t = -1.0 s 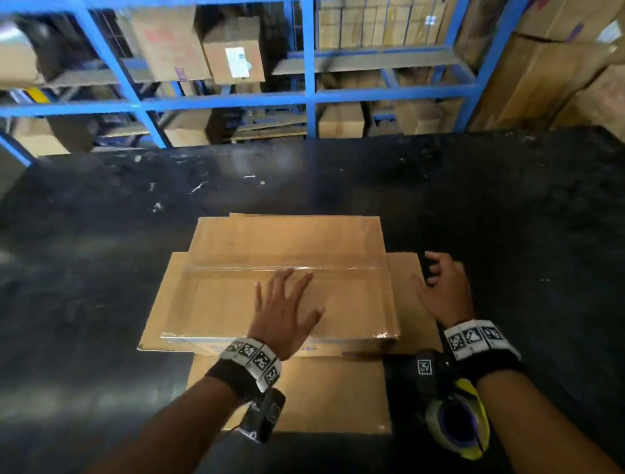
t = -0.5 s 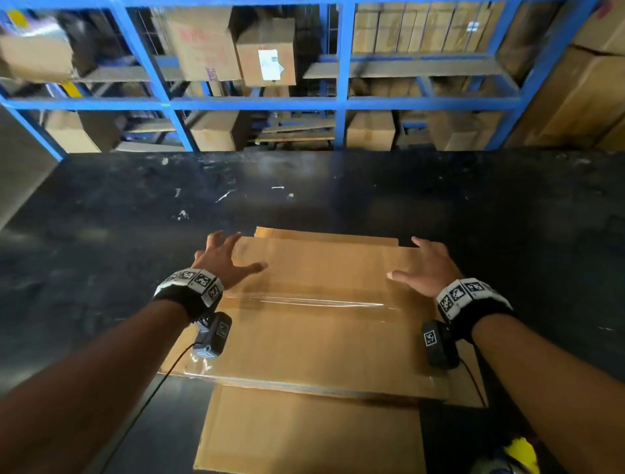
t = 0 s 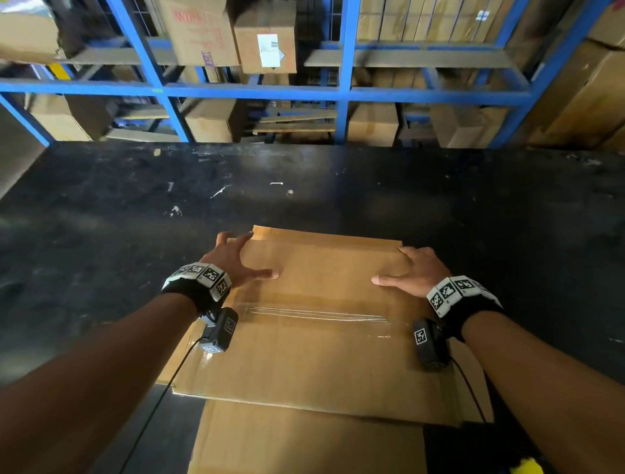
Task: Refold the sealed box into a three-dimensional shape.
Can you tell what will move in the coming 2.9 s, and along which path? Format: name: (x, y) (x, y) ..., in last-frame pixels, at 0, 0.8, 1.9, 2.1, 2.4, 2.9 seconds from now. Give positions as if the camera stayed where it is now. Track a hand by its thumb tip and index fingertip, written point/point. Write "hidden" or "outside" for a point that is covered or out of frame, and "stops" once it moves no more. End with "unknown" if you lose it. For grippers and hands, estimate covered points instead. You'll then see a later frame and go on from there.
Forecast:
brown Glodway cardboard box: (320, 337) (317, 232) (318, 312) (318, 309) (312, 289) (299, 320)
left hand: (280, 277)/(254, 234) (189, 224)/(147, 158) (223, 278)/(201, 231) (225, 277)/(205, 223) (215, 269)/(180, 188) (166, 354)/(153, 326)
right hand: (372, 278)/(401, 249) (444, 224)/(506, 148) (399, 287)/(422, 231) (394, 285)/(419, 226) (395, 291)/(429, 211) (445, 342)/(465, 300)

